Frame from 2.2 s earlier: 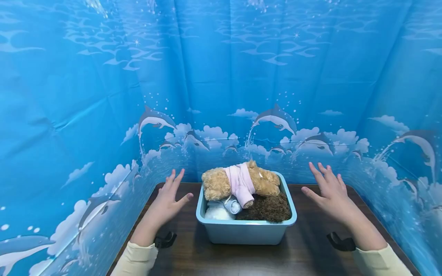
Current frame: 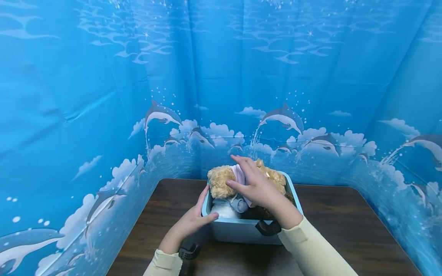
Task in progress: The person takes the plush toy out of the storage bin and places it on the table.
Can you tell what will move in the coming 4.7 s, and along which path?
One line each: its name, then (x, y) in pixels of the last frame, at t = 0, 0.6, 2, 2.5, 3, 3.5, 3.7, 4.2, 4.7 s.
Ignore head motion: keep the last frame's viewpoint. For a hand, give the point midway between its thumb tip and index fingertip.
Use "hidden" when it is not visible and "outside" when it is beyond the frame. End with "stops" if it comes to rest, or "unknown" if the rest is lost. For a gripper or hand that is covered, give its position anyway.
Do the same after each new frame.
tan teddy bear in pink shirt: (242, 179) (242, 179) (248, 179) (250, 169) (263, 172) (281, 168) (296, 165) (325, 163) (339, 168)
right hand: (223, 169) (207, 177) (219, 187) (234, 173) (254, 173) (279, 164) (297, 160) (329, 156) (342, 161)

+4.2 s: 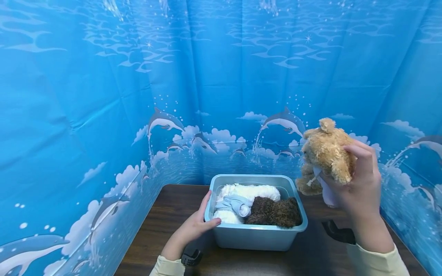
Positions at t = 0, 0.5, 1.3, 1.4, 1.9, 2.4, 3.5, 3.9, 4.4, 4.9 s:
tan teddy bear in pink shirt: (325, 165) (341, 170) (351, 188) (353, 190) (358, 195) (363, 199) (370, 203) (375, 205) (376, 203) (374, 200)
right hand: (329, 158) (344, 163) (361, 173) (363, 175) (368, 180) (373, 182) (383, 196) (390, 207) (387, 212) (384, 208)

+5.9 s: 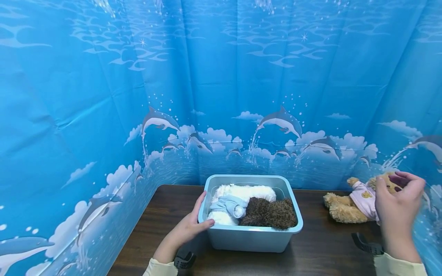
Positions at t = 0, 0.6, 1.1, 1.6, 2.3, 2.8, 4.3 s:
right hand: (386, 173) (320, 141) (236, 164) (208, 189) (209, 216) (215, 223) (217, 197)

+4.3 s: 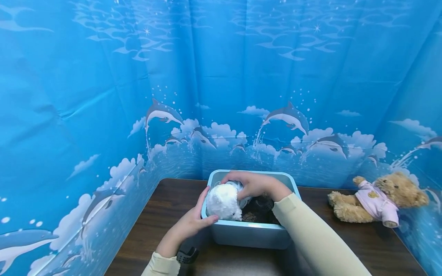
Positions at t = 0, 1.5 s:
right hand: (222, 193) (232, 178)

